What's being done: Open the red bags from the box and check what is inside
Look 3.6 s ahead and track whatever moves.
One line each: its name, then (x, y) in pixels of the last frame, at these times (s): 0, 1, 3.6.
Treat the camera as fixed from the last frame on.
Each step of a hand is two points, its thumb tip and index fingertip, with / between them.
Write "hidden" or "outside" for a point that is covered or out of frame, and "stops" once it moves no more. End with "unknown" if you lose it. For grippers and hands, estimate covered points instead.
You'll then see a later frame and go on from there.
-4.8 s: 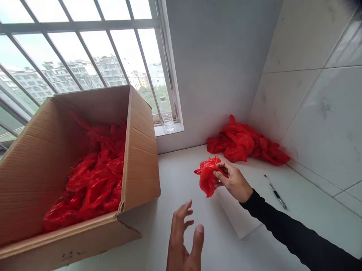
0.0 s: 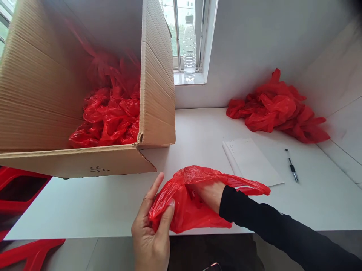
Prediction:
left hand: (168, 199)/(158, 178) (169, 199)/(159, 178) (171, 191)/(159, 173)
right hand: (196, 189)/(190, 192) (195, 198)/(191, 188) unknown

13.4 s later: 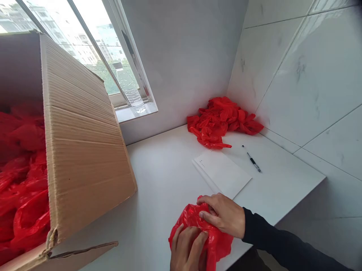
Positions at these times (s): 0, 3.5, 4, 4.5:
red plastic bag: (201, 233) (196, 248) (205, 261) (200, 258)
right hand: (201, 212)/(198, 208) (197, 234)/(187, 226) (200, 224)/(200, 229) (213, 212)/(206, 210)

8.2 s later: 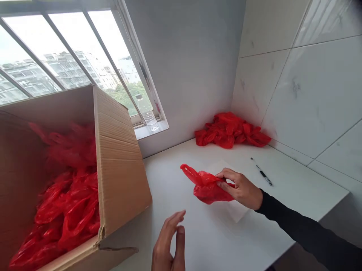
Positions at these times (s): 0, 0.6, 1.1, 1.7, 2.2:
red plastic bag: (210, 188) (208, 249) (203, 248) (201, 244) (204, 246)
right hand: (220, 181)/(215, 183) (216, 234)/(211, 228) (226, 228)/(222, 231) (233, 220)/(229, 219) (227, 229)/(228, 233)

